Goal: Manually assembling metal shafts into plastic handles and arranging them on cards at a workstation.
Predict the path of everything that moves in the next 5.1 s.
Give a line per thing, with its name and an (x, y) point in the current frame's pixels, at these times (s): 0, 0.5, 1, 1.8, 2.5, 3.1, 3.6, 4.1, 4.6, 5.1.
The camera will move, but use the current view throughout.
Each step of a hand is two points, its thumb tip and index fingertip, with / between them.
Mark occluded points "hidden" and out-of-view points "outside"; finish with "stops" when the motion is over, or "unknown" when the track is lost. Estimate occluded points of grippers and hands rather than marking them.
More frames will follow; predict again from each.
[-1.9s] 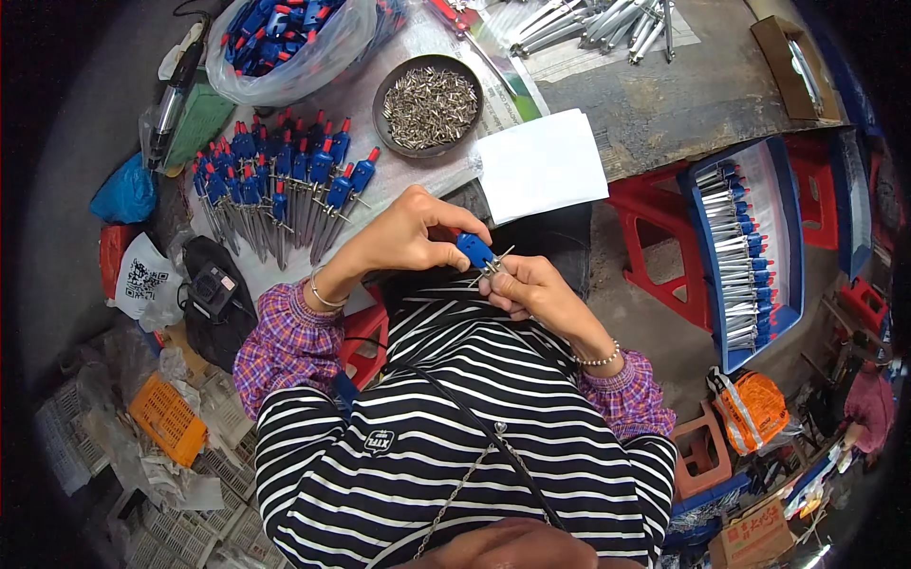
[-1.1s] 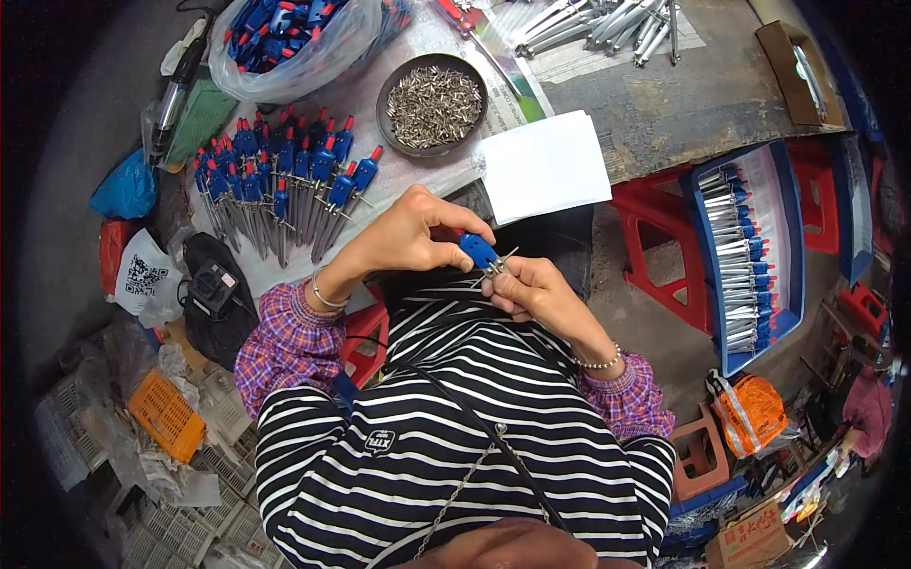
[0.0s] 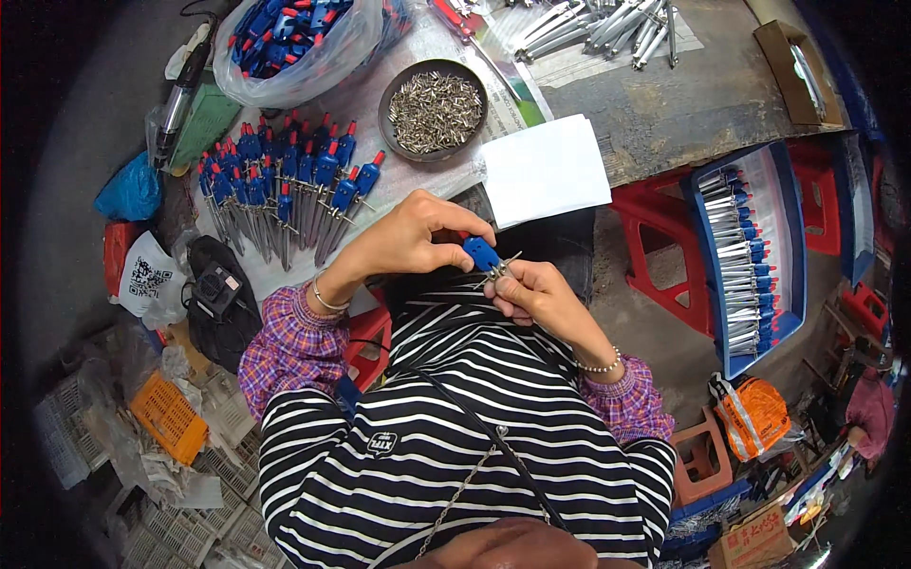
metal drawing compass with blue and red handle: (492, 267) (494, 268) (492, 266) (490, 266) (503, 261) (511, 256) (512, 247) (514, 244) (502, 248) (500, 246)
left hand: (473, 267)/(490, 240) (472, 268)/(491, 240) (471, 265)/(488, 238) (467, 266)/(484, 239) (452, 119)/(453, 96) (430, 106)/(438, 99) (446, 142)/(457, 133) (460, 208)/(467, 190) (473, 235)/(474, 223) (476, 236)/(477, 226)
right hand: (494, 279)/(490, 296) (494, 281)/(491, 296) (494, 278)/(489, 295) (494, 278)/(487, 296) (505, 274)/(492, 285) (511, 271)/(502, 282) (509, 263)/(498, 272) (511, 258)/(496, 265) (501, 262)/(485, 265) (499, 270)/(486, 271)

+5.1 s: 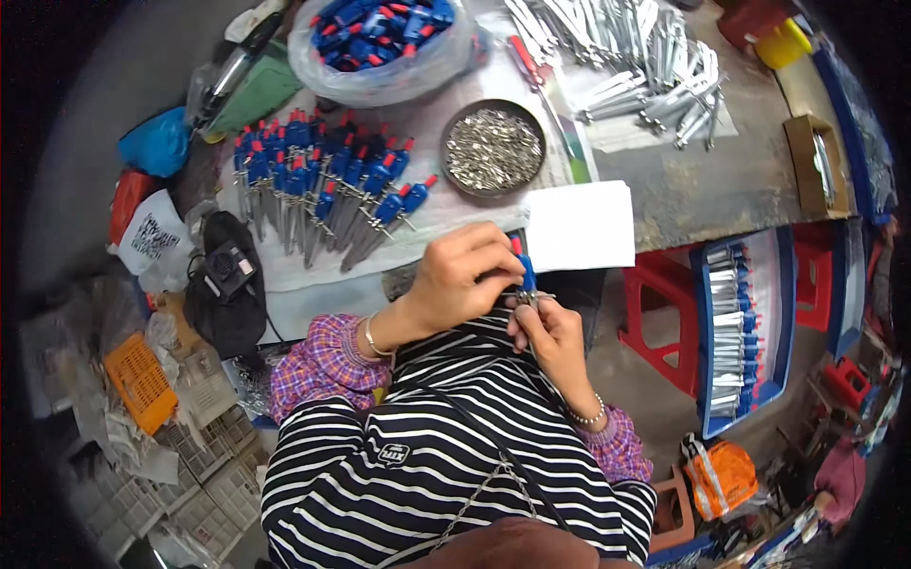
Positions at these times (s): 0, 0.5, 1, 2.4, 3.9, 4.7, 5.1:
left hand: (510, 274)/(515, 266) (507, 285)/(520, 244) (508, 289)/(516, 261) (488, 225)/(495, 215) (506, 286)/(521, 249) (508, 281)/(523, 255) (508, 267)/(519, 264)
right hand: (521, 309)/(508, 307) (518, 309)/(508, 309) (522, 311)/(512, 311) (523, 300)/(506, 301) (514, 312)/(499, 311) (517, 313)/(500, 314) (526, 303)/(519, 280)

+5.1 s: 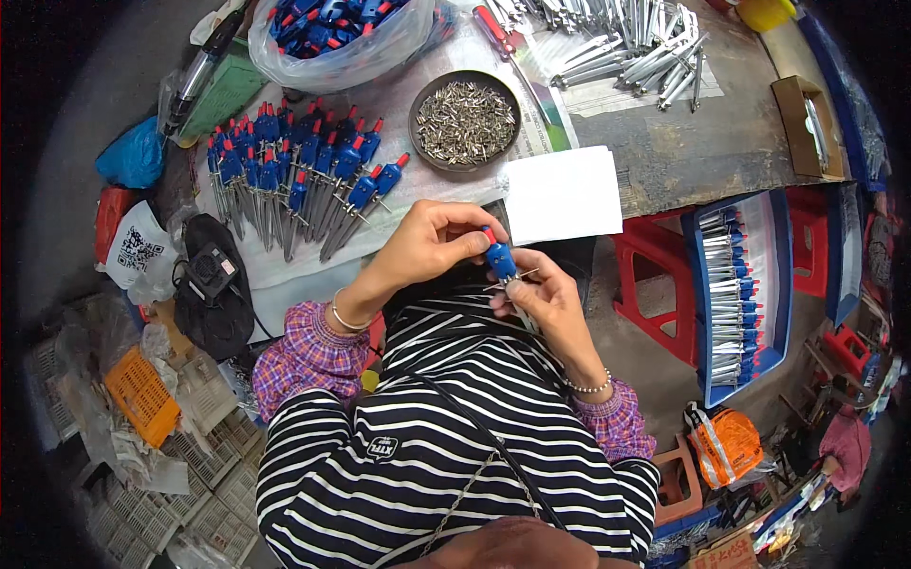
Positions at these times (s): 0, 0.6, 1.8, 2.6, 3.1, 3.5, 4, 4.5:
metal drawing compass with blue and red handle: (507, 275) (514, 285) (518, 288) (518, 302) (539, 282) (549, 258) (539, 252) (538, 258)
red-handled screwdriver: (510, 55) (510, 55) (510, 55) (510, 55) (510, 55) (505, 60) (485, 34) (502, 230)
left hand: (490, 243)/(501, 239) (493, 272)/(509, 264) (506, 270)/(519, 266) (505, 284)/(517, 279) (522, 247)/(537, 239) (490, 39)/(515, 34) (492, 66)/(520, 47) (535, 236)/(547, 232)
right hand: (511, 279)/(503, 256) (512, 284)/(499, 273) (521, 285)/(503, 284) (515, 301)/(498, 299) (541, 292)/(524, 251) (539, 267)/(529, 252) (532, 259)/(518, 249) (527, 257)/(516, 249)

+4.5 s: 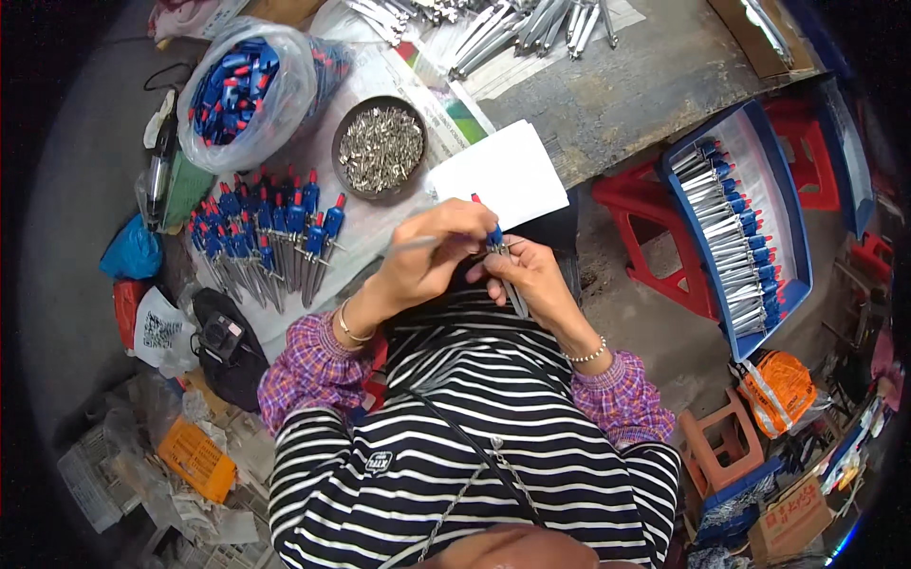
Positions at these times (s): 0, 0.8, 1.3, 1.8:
metal drawing compass with blue and red handle: (500, 250) (500, 240) (506, 237) (460, 266)
red-handled screwdriver: (434, 239) (390, 82) (402, 75) (394, 78)
left hand: (469, 234)/(477, 228) (370, 80)/(391, 74) (393, 88)/(420, 74) (444, 275)/(448, 244)
right hand: (487, 252)/(476, 247) (490, 251)/(482, 244) (497, 253)/(487, 244) (462, 295)/(462, 229)

